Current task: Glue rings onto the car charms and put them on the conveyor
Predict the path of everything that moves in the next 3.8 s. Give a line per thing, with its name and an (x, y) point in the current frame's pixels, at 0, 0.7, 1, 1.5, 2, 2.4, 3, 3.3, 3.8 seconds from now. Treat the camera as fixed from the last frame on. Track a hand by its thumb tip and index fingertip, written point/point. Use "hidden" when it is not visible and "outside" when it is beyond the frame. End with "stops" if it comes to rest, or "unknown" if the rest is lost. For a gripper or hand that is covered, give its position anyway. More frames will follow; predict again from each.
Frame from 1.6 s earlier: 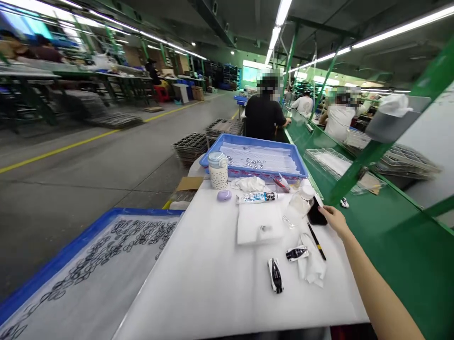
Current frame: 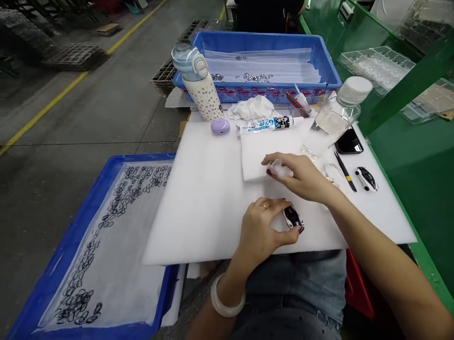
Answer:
clear glue syringe: (280, 171) (364, 200) (338, 137) (291, 146) stops
white wiping cloth: (332, 176) (332, 176) (333, 184) (336, 197) (405, 230) (337, 326) (335, 255) (386, 189) hidden
left hand: (296, 224)/(294, 204) (300, 223)/(293, 202) (299, 233)/(293, 205) (285, 223)/(294, 201) (357, 231)/(351, 209) (376, 301)/(316, 265) (344, 234)/(323, 224) (295, 225)/(287, 220) (262, 203)/(263, 209)
right hand: (271, 168)/(267, 164) (346, 191)/(334, 210) (296, 134)/(295, 155) (336, 166)/(341, 171) (440, 205)/(425, 208) (364, 136)/(354, 137) (335, 217)/(334, 231) (437, 154)/(404, 162) (370, 139)/(368, 152)

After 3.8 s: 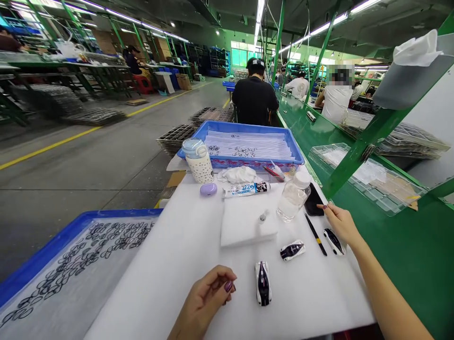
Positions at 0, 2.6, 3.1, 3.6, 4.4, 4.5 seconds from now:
white wiping cloth: hidden hidden hidden (298, 186) (333, 288) (332, 289)

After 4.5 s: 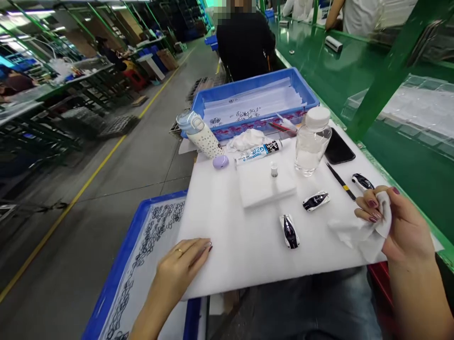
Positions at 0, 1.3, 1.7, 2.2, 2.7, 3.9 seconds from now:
white wiping cloth: (367, 230) (395, 256) (319, 257) (317, 286) (324, 261) hidden
small black ring: hidden hidden hidden (300, 261) (286, 251) (284, 240)
left hand: (208, 251)/(211, 246) (306, 232)/(314, 235) (297, 256)/(313, 248) (301, 262)/(303, 251) (285, 254)/(289, 245) (282, 240)/(284, 236)
right hand: (384, 187)/(383, 208) (427, 241)/(430, 276) (311, 253)/(309, 263) (300, 252)/(300, 266) (316, 258)/(323, 267) unknown

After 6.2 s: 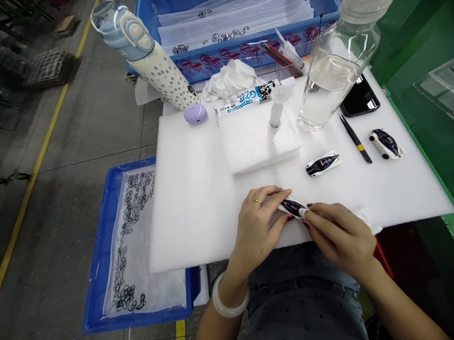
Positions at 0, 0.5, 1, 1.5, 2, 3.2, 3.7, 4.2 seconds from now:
black and white car charm: (294, 208) (293, 209) outside outside hidden hidden hidden hidden
black and white car charm: (386, 144) (386, 144) (386, 144) (370, 146) (286, 215) (284, 205) stops
clear glue syringe: (276, 113) (276, 113) (276, 113) (276, 113) (267, 128) (333, 199) (341, 202) (352, 205)
white wiping cloth: (358, 219) (354, 183) (348, 167) stops
left hand: (285, 210)/(290, 190) (285, 210)/(286, 186) (284, 210)/(288, 194) (282, 210)/(286, 185) (286, 231)/(290, 205) (291, 211)/(283, 198) stops
right hand: (310, 217)/(304, 213) (323, 199)/(322, 177) outside (358, 160)/(371, 129) (266, 139)/(267, 138) (278, 194)/(332, 223) (275, 178)/(332, 223) (309, 180)/(311, 197)

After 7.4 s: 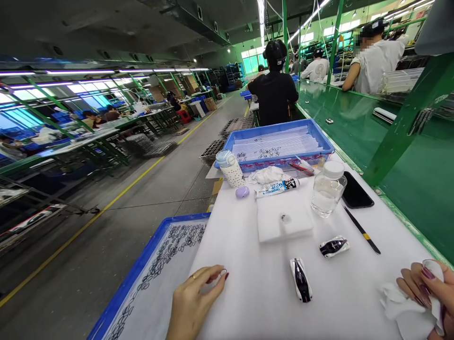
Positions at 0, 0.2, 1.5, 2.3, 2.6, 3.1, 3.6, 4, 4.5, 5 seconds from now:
black and white car charm: (301, 280) (301, 280) (301, 280) (301, 280) (300, 273) (301, 279) (305, 291) stops
white wiping cloth: hidden hidden (305, 295) (326, 284) (322, 284) (318, 282) (318, 285) (321, 296) (354, 277) (364, 264)
small black ring: (224, 273) (260, 278) (289, 293) (296, 285) hidden hidden hidden hidden hidden hidden
left hand: (226, 275)/(227, 271) (256, 281)/(256, 274) (286, 294)/(287, 290) (294, 288)/(296, 280) (304, 289)/(305, 279) (295, 286)/(297, 268) (308, 299)/(299, 272) (295, 291)/(299, 271) (295, 287)/(301, 271) (295, 287)/(300, 271)

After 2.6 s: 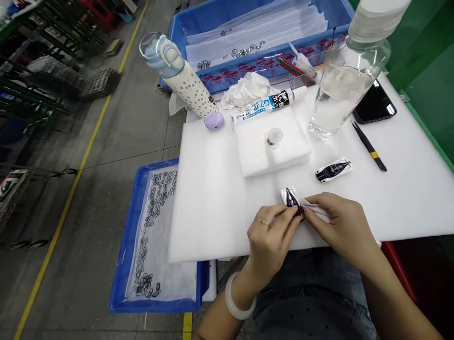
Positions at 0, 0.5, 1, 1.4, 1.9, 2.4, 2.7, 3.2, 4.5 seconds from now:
black and white car charm: (292, 200) (293, 205) (297, 215) (297, 214) (297, 214) (297, 214) (297, 213) (330, 203) hidden
black and white car charm: (333, 170) (333, 170) (333, 170) (333, 170) (333, 170) (333, 170) (333, 170) (333, 170) (300, 222)
white wiping cloth: (319, 211) (314, 209) (314, 211) (317, 221) (361, 200) (383, 185) stops
left hand: (297, 215)/(298, 207) (287, 212)/(289, 197) (300, 221)/(291, 200) (286, 216)/(291, 199) (287, 213)/(293, 199) (286, 213)/(293, 199) (286, 213)/(293, 200) (283, 218)/(286, 194) (302, 236)/(299, 206)
right hand: (306, 205)/(302, 206) (303, 205)/(302, 205) (317, 216)/(311, 211) (306, 225)/(300, 219) (329, 210)/(341, 198) (342, 208)/(347, 194) (304, 222)/(306, 214) (342, 205)/(342, 178) (264, 153)/(268, 160)

